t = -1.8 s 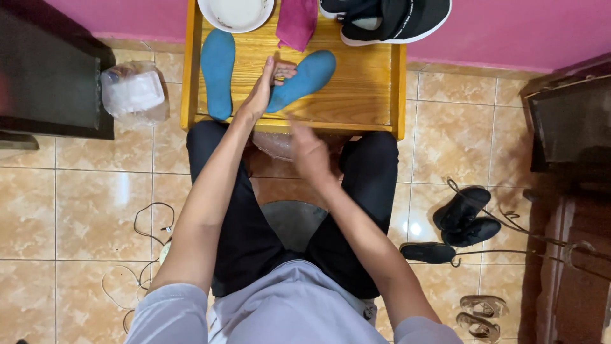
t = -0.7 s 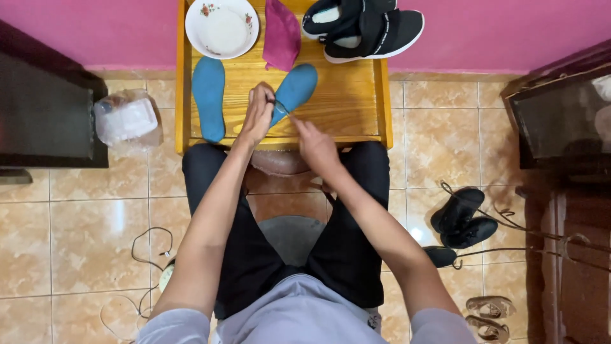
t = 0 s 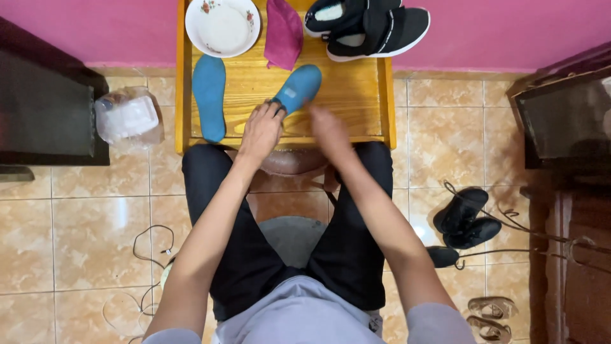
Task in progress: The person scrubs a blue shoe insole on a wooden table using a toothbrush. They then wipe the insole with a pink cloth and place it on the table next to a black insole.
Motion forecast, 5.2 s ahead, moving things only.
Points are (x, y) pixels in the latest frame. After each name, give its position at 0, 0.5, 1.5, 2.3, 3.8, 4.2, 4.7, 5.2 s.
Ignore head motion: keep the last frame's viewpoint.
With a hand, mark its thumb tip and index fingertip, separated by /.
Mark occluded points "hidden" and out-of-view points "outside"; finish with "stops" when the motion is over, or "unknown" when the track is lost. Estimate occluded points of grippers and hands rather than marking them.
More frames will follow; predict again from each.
blue shoe insole: (294, 93) (289, 97) (288, 102) stops
toothbrush: (302, 100) (315, 85) (303, 100) (306, 105) (291, 126) (304, 112) (320, 95) (279, 118)
left hand: (282, 122)/(286, 114) (286, 132)/(286, 116) (265, 139)/(265, 127) (275, 140)/(265, 125) (277, 139)/(273, 122) stops
right hand: (314, 119)/(307, 110) (321, 103)/(313, 90) (315, 119)/(306, 104) (310, 119)/(304, 107) (300, 148)/(292, 131) (312, 141)/(311, 128) (326, 116)/(320, 107) (293, 133)/(283, 124)

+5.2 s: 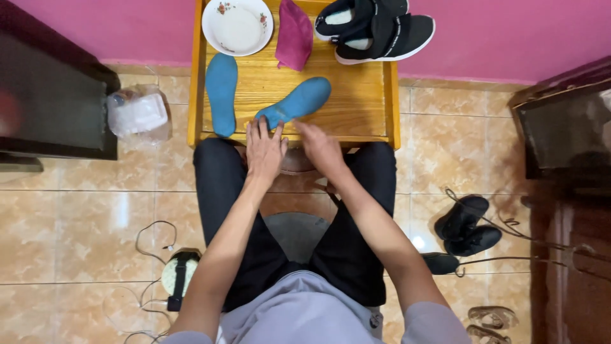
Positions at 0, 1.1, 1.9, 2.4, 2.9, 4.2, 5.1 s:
toothbrush: (288, 118) (313, 104) (324, 91) (294, 114) (298, 119) (284, 132) (278, 125)
left hand: (287, 139)/(281, 123) (292, 143)/(283, 122) (291, 145)/(283, 124) (291, 144)/(282, 122) (287, 143)/(284, 123) (267, 121)/(260, 122) (283, 144)/(277, 126)
right hand: (301, 133)/(292, 124) (321, 122)/(315, 112) (331, 112)/(326, 96) (304, 132)/(295, 118) (307, 137)/(297, 123) (291, 151)/(284, 139) (289, 142)/(277, 123)

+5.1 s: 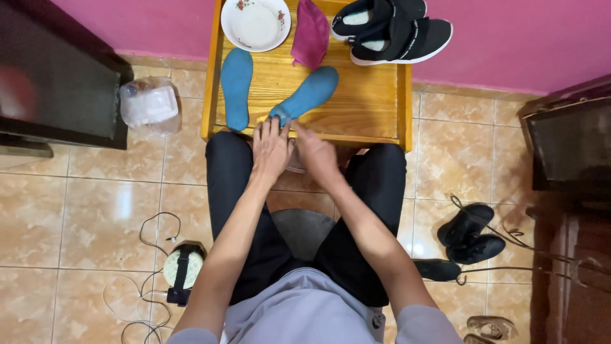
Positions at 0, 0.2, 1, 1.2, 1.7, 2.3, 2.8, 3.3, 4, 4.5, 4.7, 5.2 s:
blue shoe insole: (305, 97) (304, 97) (304, 94) (304, 95) (299, 98) (300, 100) (301, 101) (303, 95) (298, 102) (304, 102) (297, 106) (304, 103)
toothbrush: (290, 121) (308, 108) (297, 114) (297, 116) (307, 118) (301, 121) (323, 108) (319, 99) (320, 99) (321, 99) (314, 102) (331, 92)
left hand: (293, 141)/(289, 123) (294, 141)/(285, 122) (295, 144)/(284, 121) (295, 144)/(284, 122) (288, 141)/(280, 123) (288, 140)/(284, 121) (287, 144)/(285, 122) (292, 140)/(294, 117) (295, 135)/(295, 118) (298, 141)/(303, 112) stops
right hand: (300, 140)/(289, 120) (318, 125)/(310, 109) (308, 129)/(298, 120) (312, 131)/(302, 125) (317, 137)/(311, 130) (309, 140)/(308, 130) (327, 125)/(316, 114) (326, 118)/(321, 111) (323, 112)/(318, 104) (325, 115)/(318, 110) (322, 120)/(318, 111) (337, 111)/(330, 106)

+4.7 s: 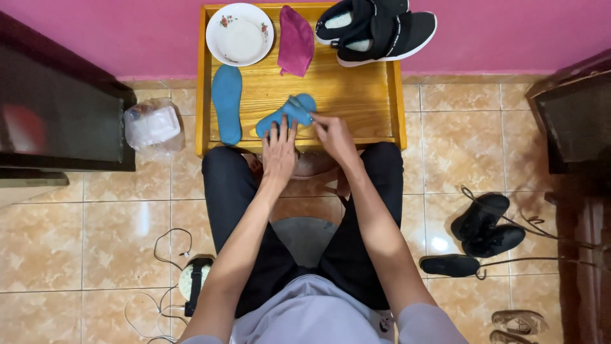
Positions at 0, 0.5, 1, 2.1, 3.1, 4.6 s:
toothbrush: (303, 109) (319, 97) (316, 108) (329, 115) (303, 114) (318, 111)
right hand: (313, 126)/(308, 117) (326, 115)/(319, 112) (325, 120)/(318, 120) (334, 132)/(332, 124) (318, 134)/(311, 122) (322, 126)/(317, 117)

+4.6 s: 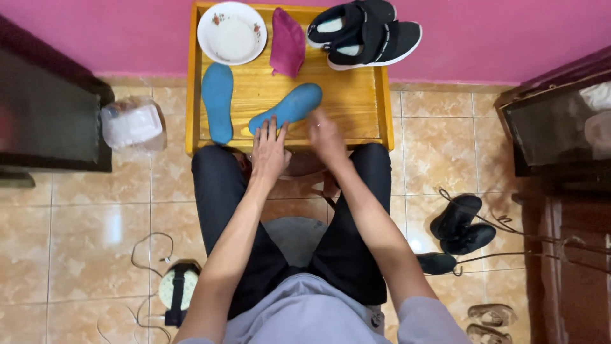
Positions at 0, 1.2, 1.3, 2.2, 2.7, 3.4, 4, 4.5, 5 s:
blue shoe insole: (287, 108) (288, 111) (289, 110) (288, 110) (299, 109) stops
toothbrush: (309, 111) (324, 111) (298, 133) (288, 129) (320, 110) (320, 108) (287, 128) (312, 118) (317, 114)
right hand: (313, 125)/(309, 116) (329, 135)/(329, 117) (314, 157)/(306, 136) (303, 153)/(294, 136) (327, 130)/(326, 118) (323, 133)/(326, 120) (298, 141)/(293, 132) (319, 133)/(316, 125) (325, 133)/(325, 125)

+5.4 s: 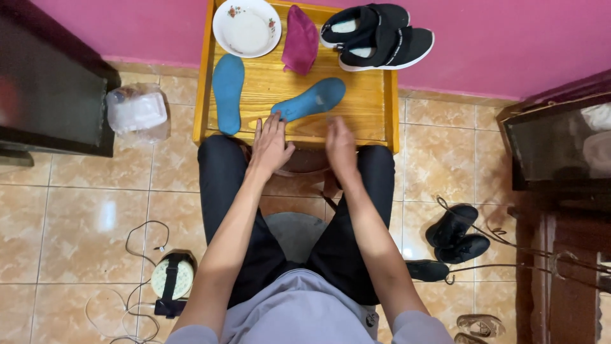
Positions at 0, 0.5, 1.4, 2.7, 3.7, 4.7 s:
toothbrush: (326, 109) (292, 128) (291, 124) (298, 129) (299, 130) (300, 113)
left hand: (291, 145)/(286, 121) (286, 145)/(284, 123) (283, 146)/(283, 123) (278, 144)/(278, 129) stops
right hand: (330, 128)/(326, 122) (301, 141)/(297, 132) (303, 133)/(298, 129) (304, 139)/(302, 132) (310, 144)/(307, 135) (311, 126)/(306, 121)

